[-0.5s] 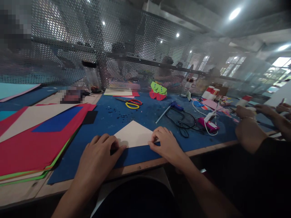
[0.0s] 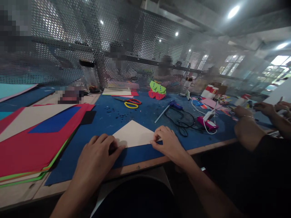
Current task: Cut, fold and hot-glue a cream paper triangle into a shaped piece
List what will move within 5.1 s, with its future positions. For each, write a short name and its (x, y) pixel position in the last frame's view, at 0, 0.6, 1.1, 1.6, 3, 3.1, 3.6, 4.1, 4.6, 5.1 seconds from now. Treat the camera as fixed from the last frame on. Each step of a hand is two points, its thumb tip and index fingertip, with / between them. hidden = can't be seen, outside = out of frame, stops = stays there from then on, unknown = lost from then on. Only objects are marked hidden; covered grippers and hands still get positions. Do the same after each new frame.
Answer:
right hand: (153, 141)/(155, 141) (152, 141)/(155, 142) (154, 141)/(156, 142) (158, 140)/(157, 141) (159, 141)/(159, 141) (159, 141)/(159, 142) (161, 141)/(160, 141) (162, 140)/(161, 141) (165, 139)/(164, 139) (170, 139)/(168, 138)

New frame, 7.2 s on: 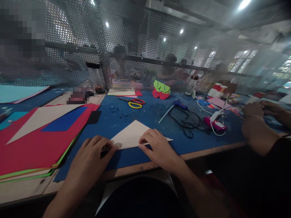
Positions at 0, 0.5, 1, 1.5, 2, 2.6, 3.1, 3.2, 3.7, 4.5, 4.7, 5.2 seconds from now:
left hand: (116, 145)/(111, 149) (115, 144)/(110, 149) (114, 144)/(108, 151) (109, 147)/(106, 150) (109, 146)/(102, 150) (107, 145)/(101, 150) (104, 145)/(99, 151) (103, 145)/(98, 151) (98, 147)/(96, 148) (123, 144)/(121, 148) (123, 144)/(120, 149) (121, 145)/(117, 149)

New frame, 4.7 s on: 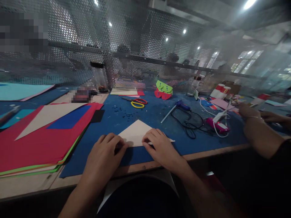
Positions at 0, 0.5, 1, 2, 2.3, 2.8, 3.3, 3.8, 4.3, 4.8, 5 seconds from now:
left hand: (126, 143)/(123, 147) (124, 144)/(120, 147) (120, 144)/(118, 147) (112, 144)/(110, 148) (110, 145)/(108, 148) (103, 146)/(104, 144) (96, 147)/(103, 145) (119, 151)/(129, 146) (118, 153)/(129, 147) (119, 151)/(130, 146) (120, 151)/(130, 146)
right hand: (145, 142)/(143, 144) (145, 142)/(143, 144) (145, 143)/(143, 144) (145, 142)/(143, 144) (145, 141)/(143, 144) (145, 142)/(143, 144) (145, 142)/(143, 144) (141, 142)/(140, 143) (136, 142)/(134, 143) (155, 142)/(148, 141) (163, 142)/(155, 140)

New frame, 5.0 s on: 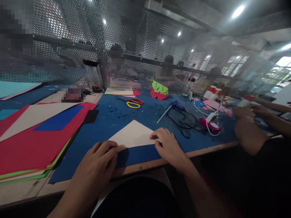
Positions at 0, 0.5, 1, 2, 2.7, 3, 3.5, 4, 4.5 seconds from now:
left hand: (116, 152)/(126, 147) (116, 153)/(125, 147) (119, 151)/(125, 147) (125, 145)/(124, 148) (123, 144)/(122, 148) (122, 144)/(121, 150) (123, 144)/(119, 149) (123, 144)/(120, 147) (118, 143)/(114, 148)
right hand: (160, 142)/(151, 140) (173, 141)/(162, 136) (151, 145)/(151, 144) (148, 141)/(147, 142) (147, 142)/(147, 142) (145, 145)/(147, 146) (144, 144)/(147, 145) (145, 143)/(148, 143) (145, 142)/(148, 143)

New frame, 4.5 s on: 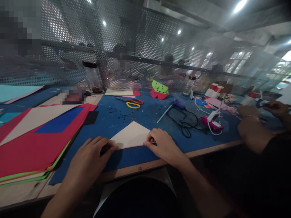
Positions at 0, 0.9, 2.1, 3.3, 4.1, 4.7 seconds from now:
left hand: (117, 144)/(114, 148) (110, 146)/(107, 148) (103, 147)/(104, 148) (99, 148)/(101, 148) (125, 145)/(125, 147) (126, 144)/(123, 148)

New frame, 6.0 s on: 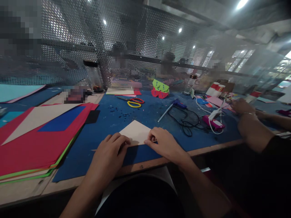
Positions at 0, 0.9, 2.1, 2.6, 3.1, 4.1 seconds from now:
left hand: (127, 142)/(130, 145) (123, 148)/(140, 143) (142, 156)/(142, 146) (141, 155)/(143, 145) stops
right hand: (145, 141)/(149, 142) (145, 141)/(149, 142) (144, 141)/(149, 141) (149, 141)/(154, 140) (152, 140)/(156, 140) (157, 139)/(161, 140)

